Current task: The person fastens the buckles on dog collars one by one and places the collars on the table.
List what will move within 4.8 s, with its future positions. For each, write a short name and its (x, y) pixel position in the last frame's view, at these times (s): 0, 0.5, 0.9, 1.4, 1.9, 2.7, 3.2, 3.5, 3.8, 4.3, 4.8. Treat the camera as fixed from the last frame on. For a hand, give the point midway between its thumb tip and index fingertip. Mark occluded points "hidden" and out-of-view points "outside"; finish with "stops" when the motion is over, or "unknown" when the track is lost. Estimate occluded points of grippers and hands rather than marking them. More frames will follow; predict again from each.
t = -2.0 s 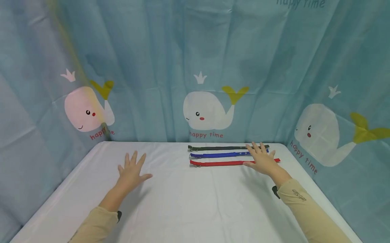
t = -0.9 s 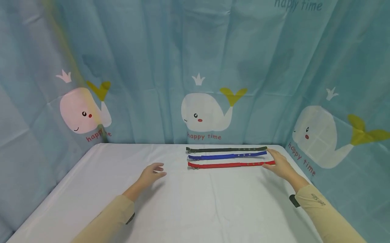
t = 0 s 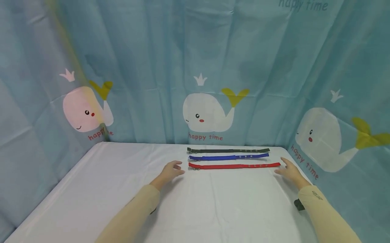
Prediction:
red dog collar: (233, 167) (233, 167) (233, 166) (233, 167) (233, 167) (234, 168) (233, 169) (232, 172) (227, 175) (223, 179) (220, 185)
left hand: (178, 169) (184, 168) (188, 167) (188, 170) (187, 172) (192, 163) (195, 162) (194, 161) (189, 160) (185, 161) (181, 160)
right hand: (278, 165) (277, 165) (274, 166) (274, 168) (274, 169) (269, 161) (262, 162) (260, 162) (257, 159) (251, 157) (247, 156)

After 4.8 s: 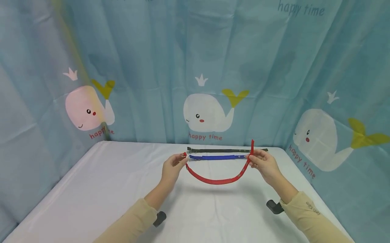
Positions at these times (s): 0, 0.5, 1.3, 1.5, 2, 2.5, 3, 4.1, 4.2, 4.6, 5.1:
red dog collar: (219, 182) (216, 184) (211, 185) (211, 186) (211, 186) (210, 188) (209, 189) (205, 192) stops
left hand: (182, 158) (179, 157) (179, 158) (180, 159) (183, 160) (186, 163) (188, 165) (192, 167) (192, 167) (194, 171) (197, 171)
right hand: (246, 155) (240, 155) (224, 162) (223, 163) (217, 165) (214, 165) (212, 167) (207, 171) (207, 172) (207, 174) (204, 174)

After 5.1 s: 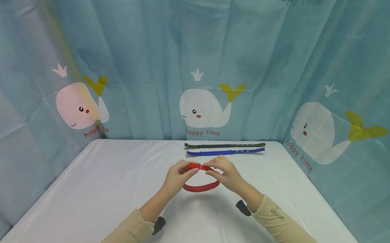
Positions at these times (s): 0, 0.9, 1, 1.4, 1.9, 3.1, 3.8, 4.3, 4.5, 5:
red dog collar: (202, 188) (197, 192) (196, 193) (198, 195) (197, 194) (191, 192) (191, 197) (190, 197) (190, 201) (189, 192)
left hand: (194, 169) (195, 165) (197, 167) (202, 176) (203, 175) (197, 174) (200, 178) (198, 178) (198, 179) (190, 173)
right hand: (201, 171) (205, 165) (205, 161) (193, 167) (192, 165) (202, 153) (197, 160) (196, 162) (200, 159) (203, 164)

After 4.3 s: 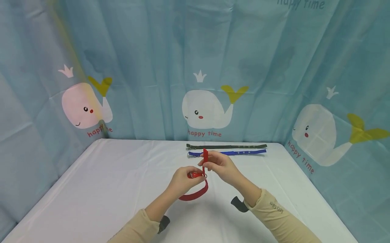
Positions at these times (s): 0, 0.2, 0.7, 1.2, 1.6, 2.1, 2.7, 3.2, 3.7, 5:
red dog collar: (192, 196) (191, 200) (190, 191) (187, 188) (187, 185) (185, 192) (184, 192) (184, 193) (185, 194) (187, 199)
left hand: (200, 177) (200, 178) (192, 173) (191, 174) (191, 174) (191, 175) (189, 175) (190, 175) (191, 176) (196, 183)
right hand: (198, 161) (202, 159) (205, 164) (204, 176) (202, 178) (198, 177) (197, 176) (198, 174) (194, 179) (190, 166)

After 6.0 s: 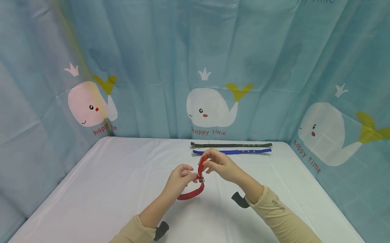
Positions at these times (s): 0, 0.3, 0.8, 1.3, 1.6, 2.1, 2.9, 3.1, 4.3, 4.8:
red dog collar: (188, 196) (188, 195) (188, 195) (190, 195) (192, 191) (190, 188) (188, 189) (187, 191) (187, 195) (184, 194)
left hand: (191, 172) (191, 173) (191, 173) (194, 172) (193, 173) (193, 172) (191, 172) (190, 172) (189, 174) (181, 168)
right hand: (198, 162) (198, 162) (198, 164) (197, 169) (199, 167) (202, 171) (199, 172) (198, 172) (195, 173) (195, 174)

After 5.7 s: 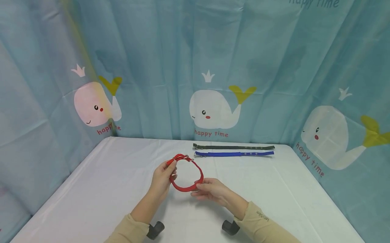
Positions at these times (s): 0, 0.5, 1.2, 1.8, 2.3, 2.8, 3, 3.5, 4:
red dog collar: (185, 190) (182, 187) (180, 180) (177, 173) (176, 171) (175, 166) (175, 165) (176, 160) (177, 156)
left hand: (172, 162) (168, 164) (164, 165) (161, 162) (160, 161) (160, 157) (160, 157) (162, 156) (165, 154)
right hand: (191, 186) (191, 180) (191, 171) (188, 166) (185, 164) (183, 161) stops

